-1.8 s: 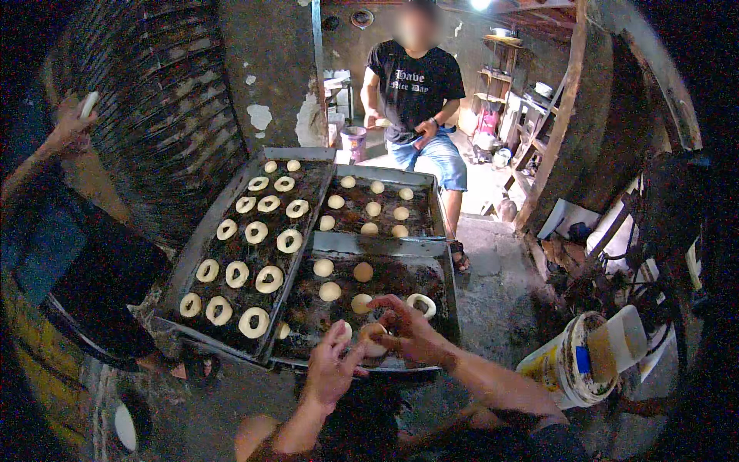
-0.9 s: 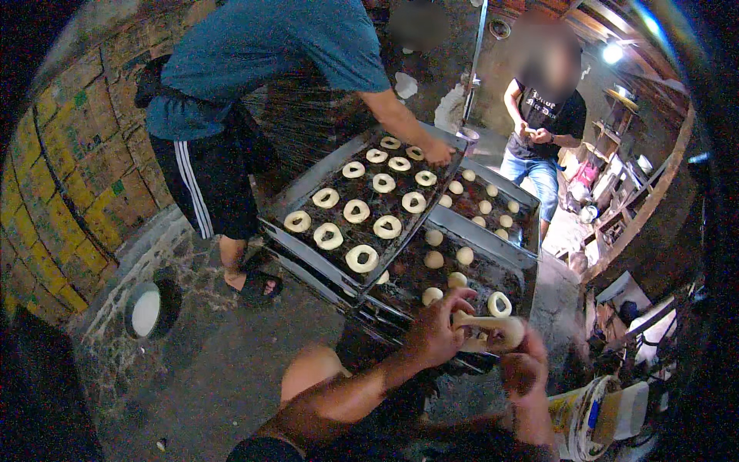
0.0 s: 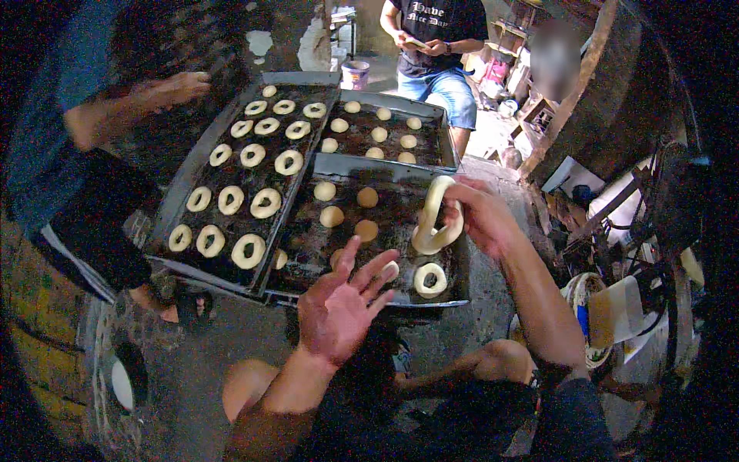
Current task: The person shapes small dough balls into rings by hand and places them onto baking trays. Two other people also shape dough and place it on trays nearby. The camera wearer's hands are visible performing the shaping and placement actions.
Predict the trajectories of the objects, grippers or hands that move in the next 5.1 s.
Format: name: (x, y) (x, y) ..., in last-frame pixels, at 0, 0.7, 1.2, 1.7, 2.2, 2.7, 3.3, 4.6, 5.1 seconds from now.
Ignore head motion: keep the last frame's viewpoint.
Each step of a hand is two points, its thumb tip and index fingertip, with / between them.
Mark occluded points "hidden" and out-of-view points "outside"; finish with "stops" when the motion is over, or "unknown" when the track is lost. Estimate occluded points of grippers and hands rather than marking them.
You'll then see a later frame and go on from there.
pale dough piece: (436, 216) (428, 201) stops
pale dough piece: (367, 198) (367, 198) (372, 263) (407, 306) (381, 311) (338, 303) (393, 185) (383, 193) (383, 193)
pale dough piece: (366, 230) (366, 230) (366, 230) (366, 230) (366, 230) (366, 230) (366, 230) (404, 299) (392, 322)
left hand: (334, 253)/(366, 237) (298, 257)/(329, 244) (370, 278)/(359, 239) (398, 322)/(380, 278) (379, 309)/(357, 265) (287, 292)/(311, 237) (267, 254)/(289, 236) (402, 309)/(388, 265) (364, 335)/(354, 281)
right hand: (447, 197)/(441, 195) (377, 195)/(384, 191) (370, 273)/(375, 223) (414, 302)/(416, 268) (405, 378)/(395, 296) (372, 327)/(358, 292) (390, 184)/(399, 184) (418, 311)/(432, 265) (419, 391)/(394, 315)

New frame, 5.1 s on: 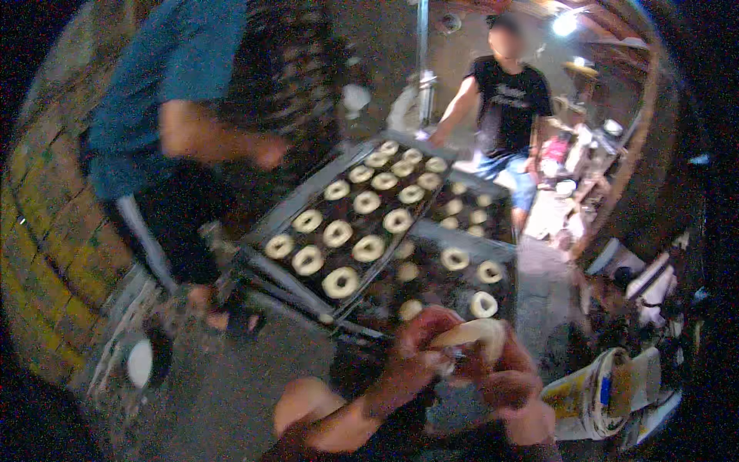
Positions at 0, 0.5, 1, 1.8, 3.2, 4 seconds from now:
pale dough piece: (471, 340) (471, 325) (464, 317) (446, 285) stops
pale dough piece: (448, 315) (448, 315) (448, 315) (448, 315) (456, 336) (458, 308)
left hand: (450, 348)/(449, 309) (432, 300)/(448, 290) (416, 289)/(447, 292) (412, 290)/(424, 293) (444, 326)/(439, 286) (428, 295)/(430, 282)
right hand: (490, 380)/(479, 329) (506, 359)/(494, 307) (495, 314)/(491, 291) (454, 277)/(458, 267) (484, 348)/(475, 327) (480, 296)/(474, 292)

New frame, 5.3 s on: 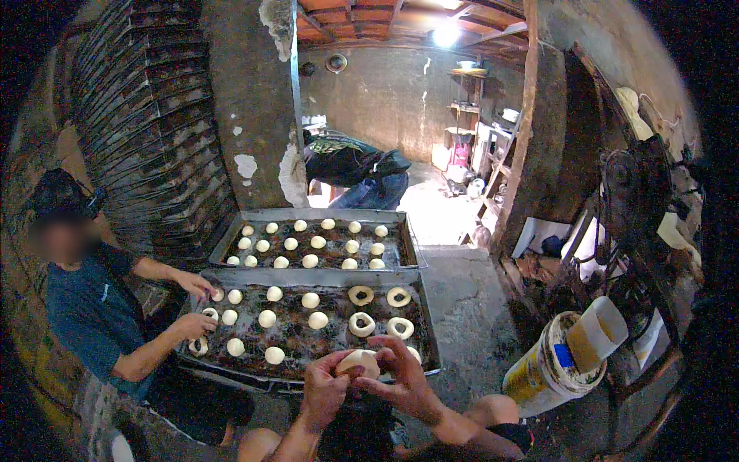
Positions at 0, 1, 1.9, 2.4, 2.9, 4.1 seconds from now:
pale dough piece: (359, 365) (330, 378) (314, 358) (327, 358) stops
pale dough piece: (318, 320) (318, 320) (318, 320) (317, 330) (351, 369) (328, 361)
left hand: (364, 374)/(360, 353) (299, 354)/(333, 340) (249, 354)/(254, 346) (275, 352)/(279, 348) (353, 380)/(353, 358) (280, 359)/(297, 343)
right hand: (363, 378)/(372, 341) (360, 389)/(356, 361) (326, 351)/(327, 347) (318, 330)/(315, 319) (355, 378)/(366, 338) (353, 346)/(344, 335)

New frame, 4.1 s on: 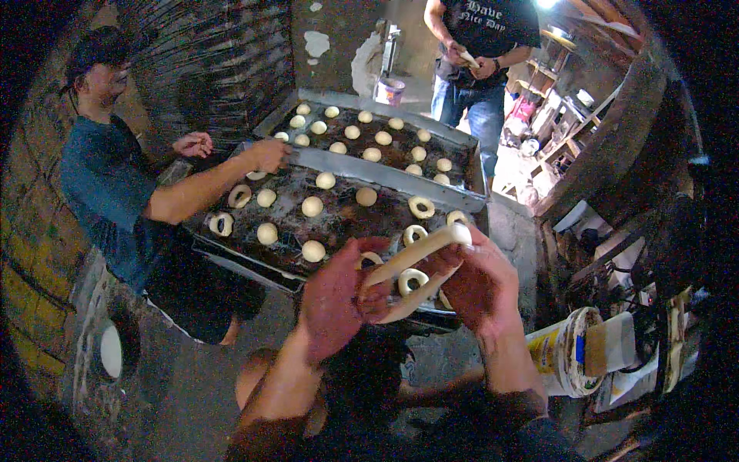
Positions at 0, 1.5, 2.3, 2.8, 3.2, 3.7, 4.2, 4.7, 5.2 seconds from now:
pale dough piece: (413, 273) (390, 231) stops
pale dough piece: (366, 196) (383, 255) (436, 316) (461, 297) (467, 320) (396, 244) (393, 197) (397, 201) (397, 201)
pale dough piece: (312, 206) (312, 206) (312, 206) (312, 206) (312, 206) (312, 206) (312, 206) (312, 206) (336, 203)
left hand: (355, 258)/(371, 239) (371, 267)/(371, 247) (458, 341)/(451, 286) (438, 293)/(442, 263) (447, 310)/(456, 273) (321, 250)/(345, 232) (299, 259)/(315, 242) (308, 261)/(321, 249) (333, 252)/(344, 248)
right hand: (445, 261)/(435, 244) (391, 256)/(398, 223) (445, 324)/(451, 294) (482, 336)/(488, 271) (482, 316)/(492, 243) (424, 219)/(415, 222) (396, 189)/(400, 186) (352, 233)/(352, 221) (315, 222)/(317, 202)

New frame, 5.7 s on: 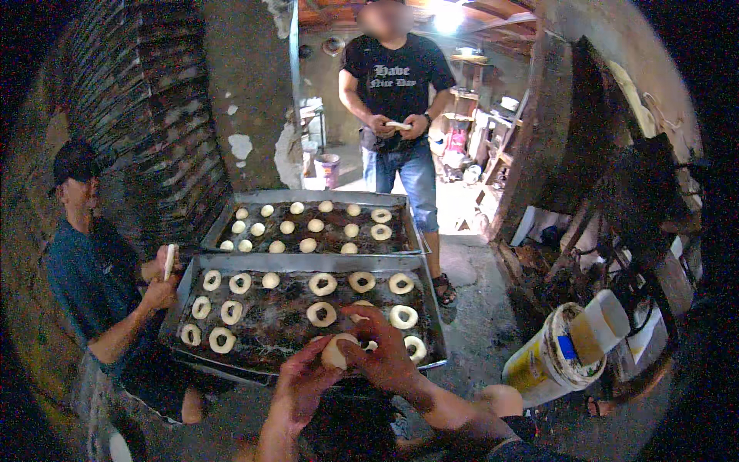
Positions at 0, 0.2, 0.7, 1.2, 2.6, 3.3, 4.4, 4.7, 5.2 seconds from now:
pale dough piece: (359, 350) (359, 350) (359, 350) hidden (371, 355) (375, 342) stops
pale dough piece: (338, 352) (368, 373) (361, 375) (348, 378) (274, 299) stops
pale dough piece: (307, 245) (307, 245) (307, 245) (307, 245) (307, 245) (307, 245) (307, 245) (311, 233) (317, 258)
left hand: (336, 370)/(328, 343) (362, 378)/(354, 349) (352, 369)/(332, 334) (328, 377)/(334, 338) (231, 448)/(321, 421) (446, 370)/(470, 398) (322, 377)/(318, 367) (311, 379)/(308, 365) (320, 332)/(305, 310)
right hand: (337, 345)/(346, 307) (356, 374)/(373, 332) (377, 381)/(375, 357) (364, 379)/(357, 341) (377, 358)/(371, 349) (454, 432)/(451, 420) (346, 264)/(344, 259) (312, 234)/(310, 217) (326, 268)/(326, 235)

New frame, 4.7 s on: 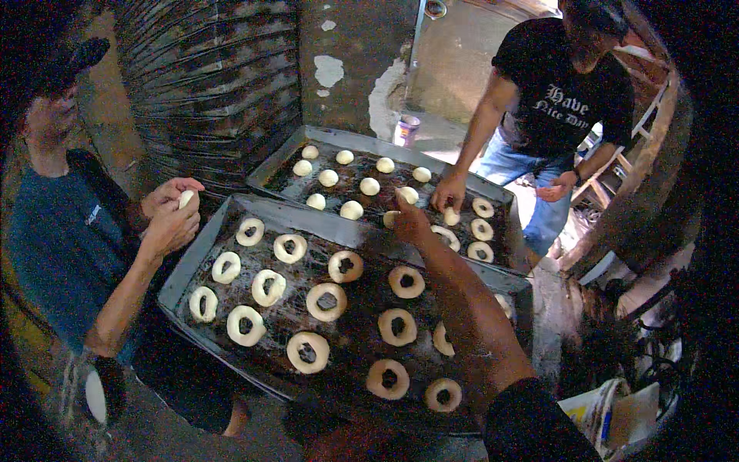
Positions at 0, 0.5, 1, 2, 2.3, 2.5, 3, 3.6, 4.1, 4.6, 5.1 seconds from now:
pale dough piece: (393, 218) (422, 294) (507, 454) outside outside (419, 461) (417, 205) (402, 226) stops
pale dough piece: (408, 195) (408, 195) (408, 195) (408, 195) (408, 195) (408, 195) (407, 198) (407, 200) (450, 442) (513, 455) outside
left hand: (357, 447)/(358, 429) (402, 415)/(387, 378) outside/(505, 434) outside/(469, 432) outside/(416, 419) outside/(362, 406) (286, 428)/(324, 385) (294, 423)/(325, 388) (429, 454)/(423, 418) outside/(497, 408) outside/(485, 425)
right hand: (392, 219)/(396, 195) (429, 307)/(444, 258) outside/(552, 431) outside/(542, 432) outside (465, 426)/(448, 408) (410, 196)/(416, 197) (404, 203)/(412, 191) (444, 461)/(477, 406) (510, 453)/(527, 415) outside/(517, 426)

